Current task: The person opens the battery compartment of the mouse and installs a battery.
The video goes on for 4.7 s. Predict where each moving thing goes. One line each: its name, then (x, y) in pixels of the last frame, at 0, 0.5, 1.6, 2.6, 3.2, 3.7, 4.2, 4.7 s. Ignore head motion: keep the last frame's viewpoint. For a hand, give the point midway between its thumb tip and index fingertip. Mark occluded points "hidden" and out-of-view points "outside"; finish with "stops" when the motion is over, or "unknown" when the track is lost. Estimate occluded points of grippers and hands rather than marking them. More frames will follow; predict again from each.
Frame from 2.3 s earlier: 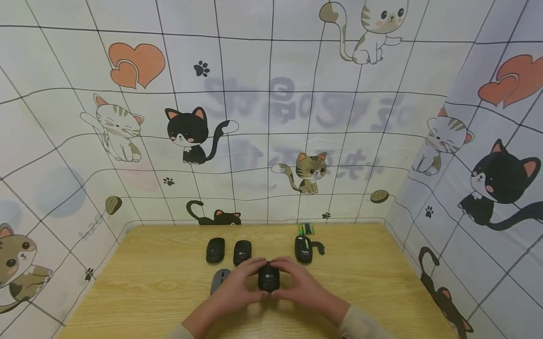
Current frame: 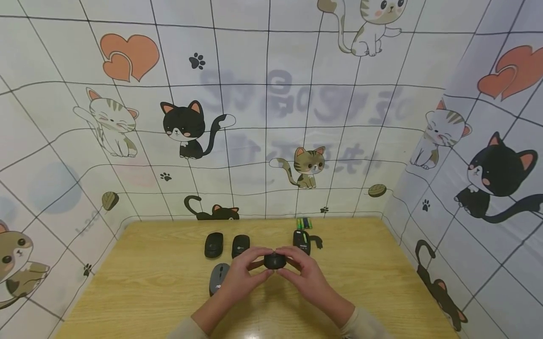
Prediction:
black wireless mouse: (275, 261) (275, 260) (274, 274) (276, 277) stops
black battery cover: (275, 258) (275, 258) (275, 261) (277, 263) (278, 263) (277, 260) (279, 254) (284, 248)
right hand: (279, 262) (279, 262) (279, 260) (279, 267) (280, 266) (281, 263) (282, 256) (288, 249)

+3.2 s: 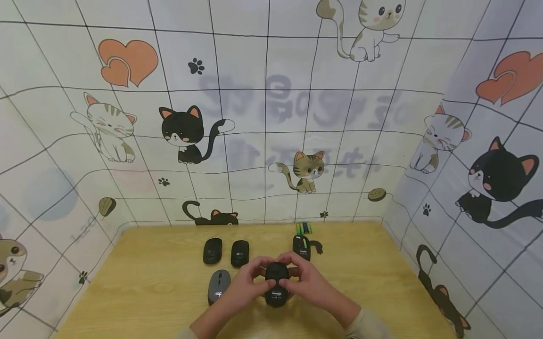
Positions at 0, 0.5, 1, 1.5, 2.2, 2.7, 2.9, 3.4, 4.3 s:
black battery cover: (277, 269) (277, 266) (279, 260) (284, 254) (294, 248) (306, 242) (314, 240) (327, 235) (331, 239)
right hand: (280, 272) (280, 269) (282, 262) (287, 255) (299, 249) (311, 245) (318, 241) (332, 236) (336, 239)

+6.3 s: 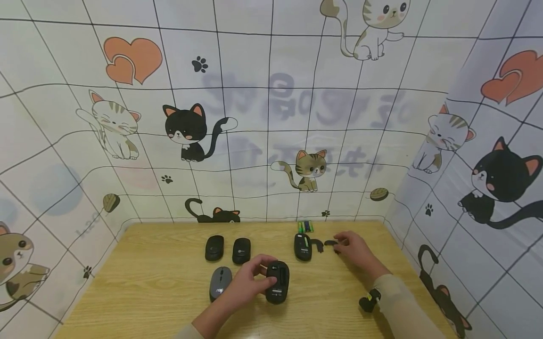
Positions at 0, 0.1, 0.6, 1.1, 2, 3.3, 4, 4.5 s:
green battery: (312, 226) (312, 226) (312, 226) (312, 226) (311, 225) (317, 224) (304, 232) (297, 242)
right hand: (337, 242) (337, 241) (327, 232) (316, 224) (314, 225) (321, 221) (309, 230) (300, 239)

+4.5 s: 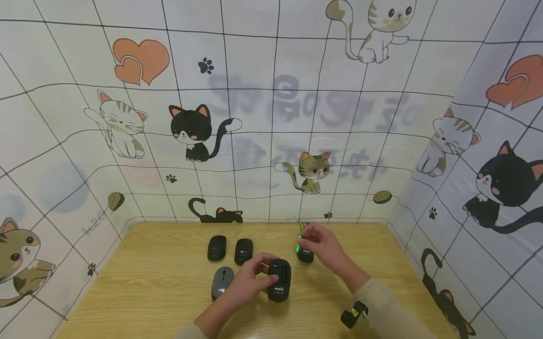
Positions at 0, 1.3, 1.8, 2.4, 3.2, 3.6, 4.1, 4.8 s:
green battery: (300, 243) (287, 260) (286, 263) (284, 266) (285, 267) stops
right hand: (303, 240) (291, 256) (290, 260) (288, 263) (289, 266) (291, 266) (289, 264) (289, 261)

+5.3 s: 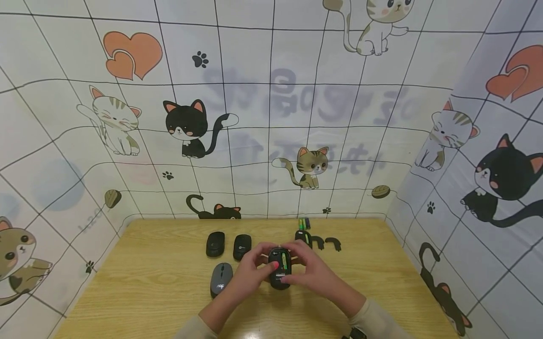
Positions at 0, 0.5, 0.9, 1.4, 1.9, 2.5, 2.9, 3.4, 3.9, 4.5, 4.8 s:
black wireless mouse: (280, 268) (279, 266) (282, 264) (284, 264) (282, 258) (283, 247) (283, 244) stops
green battery: (284, 261) (283, 258) (286, 256) (288, 255) (286, 249) (286, 240) stops
left hand: (282, 256) (281, 253) (283, 256) (286, 263) (285, 257) (286, 247) stops
right hand: (283, 262) (284, 266) (286, 265) (288, 264) (286, 257) (287, 248) stops

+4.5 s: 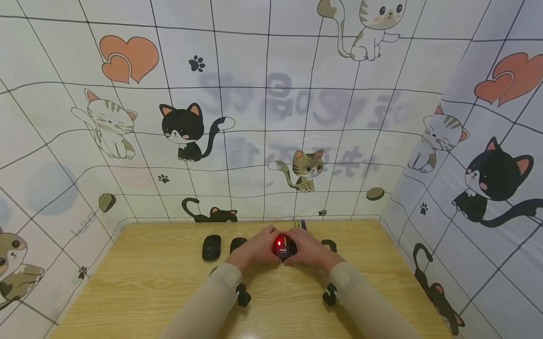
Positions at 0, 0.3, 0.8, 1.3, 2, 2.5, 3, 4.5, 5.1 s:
black wireless mouse: (238, 244) (238, 244) (238, 244) (238, 244) (238, 244) (238, 244) (239, 252) (242, 252) (252, 257)
left hand: (285, 251) (285, 248) (280, 245) (270, 246) (254, 248) (246, 247) (241, 248) (245, 251) (256, 255)
right hand: (286, 249) (286, 248) (286, 249) (278, 249) (266, 250) (254, 248) (246, 251) (246, 252) (256, 255)

